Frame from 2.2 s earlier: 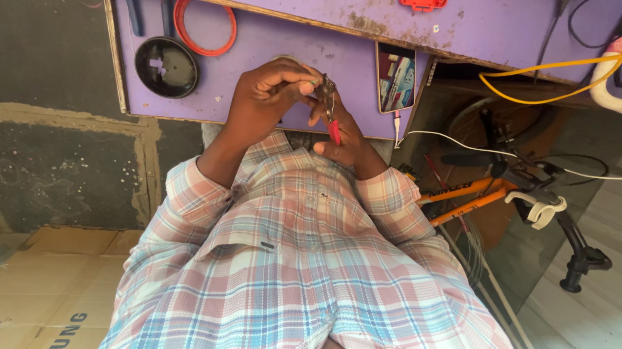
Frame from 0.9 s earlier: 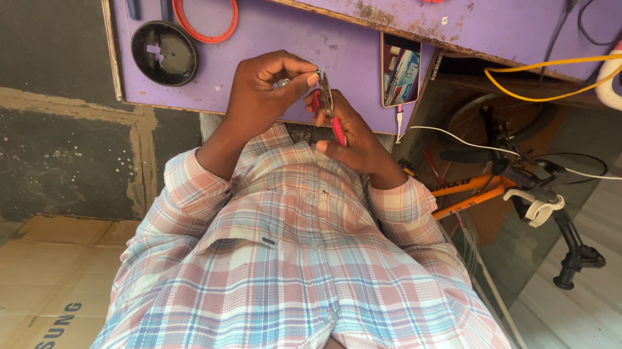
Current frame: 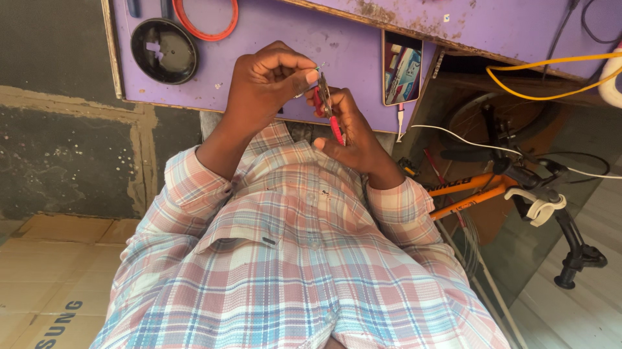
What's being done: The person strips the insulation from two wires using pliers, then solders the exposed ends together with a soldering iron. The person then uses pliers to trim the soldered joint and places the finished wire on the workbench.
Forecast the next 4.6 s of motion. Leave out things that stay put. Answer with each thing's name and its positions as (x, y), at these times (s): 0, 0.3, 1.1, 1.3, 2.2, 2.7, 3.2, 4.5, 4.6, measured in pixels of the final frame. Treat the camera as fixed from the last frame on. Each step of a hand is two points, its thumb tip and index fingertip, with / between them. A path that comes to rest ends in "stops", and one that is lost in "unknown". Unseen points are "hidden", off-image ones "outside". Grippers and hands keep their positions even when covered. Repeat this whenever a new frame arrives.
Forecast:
red-handled pliers: (327, 103) (327, 100) (328, 100) (329, 102) (328, 103) (324, 103) (322, 105) (329, 192) (325, 201)
right hand: (315, 143)/(321, 108) (317, 143)/(315, 84) (320, 147)/(314, 88) (320, 147)/(312, 96) (322, 132)/(320, 118) (300, 137)/(316, 94) (318, 119)/(312, 103) (335, 209)/(327, 172) (335, 257)/(320, 186)

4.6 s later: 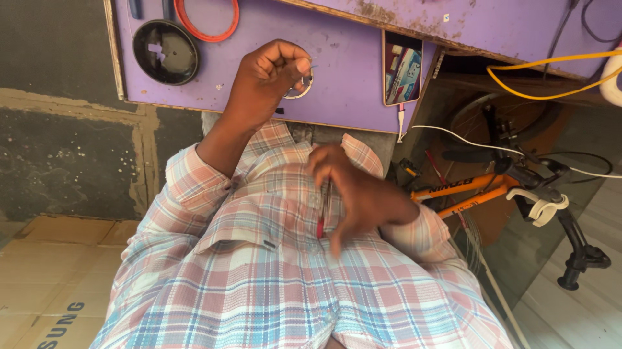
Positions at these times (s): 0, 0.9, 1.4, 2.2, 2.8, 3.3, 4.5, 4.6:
red-handled pliers: (325, 199) (338, 116) (330, 105) (326, 101) (326, 99) (322, 99) (335, 93) (334, 93)
thin green and blue wires: (310, 67) (286, 66) (291, 79) (288, 74) stops
left hand: (305, 63)/(306, 63) (313, 73)/(314, 67) (312, 74)/(324, 64) (316, 72)/(319, 73) (314, 71)/(316, 71) (313, 70)/(315, 69) (319, 73)/(317, 71) (319, 73)/(317, 70)
right hand: (335, 255)/(320, 184) (331, 136)/(324, 87) (325, 120)/(314, 85) (323, 116)/(308, 85) (318, 108)/(318, 78) (312, 112)/(324, 90) (337, 111)/(339, 101) (339, 115)/(339, 103)

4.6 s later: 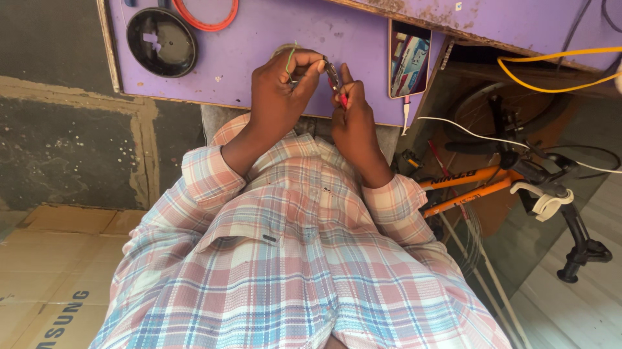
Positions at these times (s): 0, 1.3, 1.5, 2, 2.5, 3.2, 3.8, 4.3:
red-handled pliers: (337, 84) (338, 100) (332, 116) (346, 116) (338, 110) (339, 106) stops
thin green and blue wires: (291, 61) (287, 73) (288, 68) (290, 78) (302, 82) (304, 82) stops
left hand: (321, 64)/(320, 61) (316, 65)/(322, 65) (315, 62)/(320, 65) (322, 74)/(326, 69) (329, 78)/(335, 76) (327, 77)/(331, 77) (326, 77)/(327, 77) (329, 74)/(329, 72)
right hand: (342, 108)/(342, 95) (320, 138)/(329, 95) (308, 146)/(319, 137) (317, 143)/(350, 107) (307, 145)/(329, 83) (319, 150)/(324, 86) (324, 132)/(328, 103) (311, 122)/(321, 85)

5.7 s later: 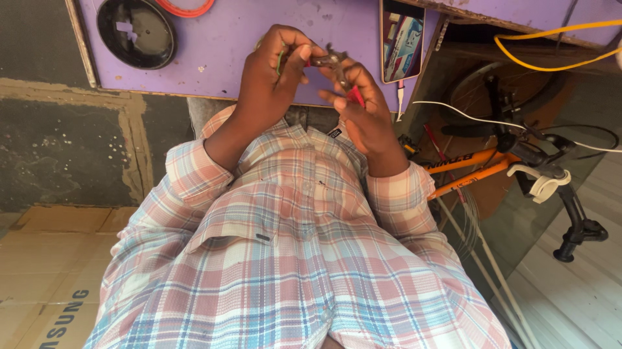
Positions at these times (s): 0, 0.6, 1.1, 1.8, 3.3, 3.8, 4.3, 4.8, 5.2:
red-handled pliers: (338, 73) (326, 119) (350, 140) (337, 98) (329, 87) (325, 86) (357, 77) (338, 86) (347, 75)
thin green and blue wires: (281, 58) (283, 75) (276, 36) hidden (296, 74) (296, 74) (285, 71) (280, 43) (284, 39)
left hand: (304, 49)/(306, 47) (312, 68)/(316, 66) (299, 53)/(302, 23) (311, 64)/(318, 58) (313, 63)/(317, 52) (316, 66)/(320, 52) (301, 53)/(302, 38) (299, 35)/(302, 19) (299, 47)/(290, 17)
right hand: (334, 100)/(338, 79) (305, 147)/(326, 77) (323, 167)/(346, 115) (330, 133)/(323, 78) (318, 112)/(318, 88) (314, 109)/(314, 84) (338, 84)/(340, 81) (323, 94)/(327, 79) (334, 83)/(336, 76)

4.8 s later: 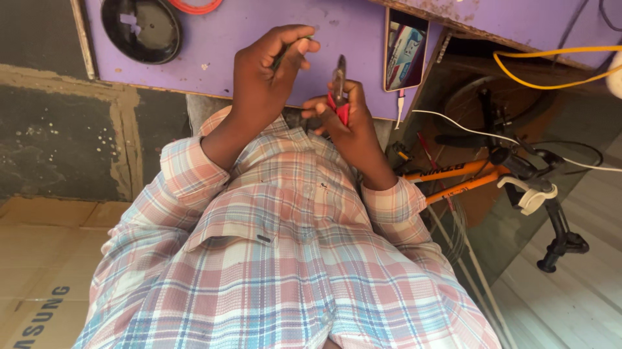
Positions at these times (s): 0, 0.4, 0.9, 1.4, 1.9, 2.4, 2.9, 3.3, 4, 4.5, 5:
red-handled pliers: (338, 95) (348, 85) (350, 89) (371, 58) (384, 31) (345, 60) (347, 66) (352, 69) (350, 56) outside (349, 32)
thin green and blue wires: (286, 50) (289, 47) (298, 68) (310, 41) (301, 24) (289, 29) (290, 23) (304, 27) outside outside outside
left hand: (305, 44)/(309, 28) (303, 55)/(297, 26) (316, 68)/(317, 64) (330, 42)/(327, 38) (322, 21)/(318, 17) (318, 25)/(328, 10) (319, 36)/(326, 24) (329, 42)/(340, 23) outside outside outside
right hand: (323, 102)/(328, 87) (335, 92)/(336, 84) (336, 99)/(339, 89) (351, 67)/(358, 63) (363, 57)/(373, 62) (334, 101)/(331, 90) (348, 122)/(350, 22) (319, 109)/(336, 12) (320, 95)/(333, 26) (315, 44)/outside (311, 80)/outside

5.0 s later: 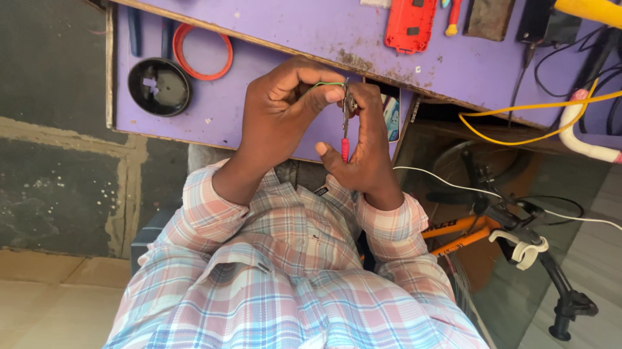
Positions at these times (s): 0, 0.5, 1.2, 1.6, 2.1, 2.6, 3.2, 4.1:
red-handled pliers: (346, 116) (350, 121) (339, 125) (337, 126) (335, 126) (335, 127) (338, 130) (335, 122)
thin green and blue wires: (323, 84) (327, 115) (302, 112) (302, 107) (303, 109) (305, 111) (307, 111) (302, 91)
left hand: (336, 92)/(337, 83) (333, 120)/(343, 102) (317, 108)/(328, 87) (319, 106)/(322, 92) (319, 107)/(323, 97) (323, 108)/(320, 99) (325, 108)/(328, 104) (319, 93)/(313, 83)
right hand: (319, 146)/(345, 89) (321, 144)/(347, 88) (314, 151)/(337, 94) (312, 150)/(337, 91) (312, 138)/(336, 96) (322, 134)/(336, 105) (329, 170)/(314, 111) (311, 137)/(342, 83)

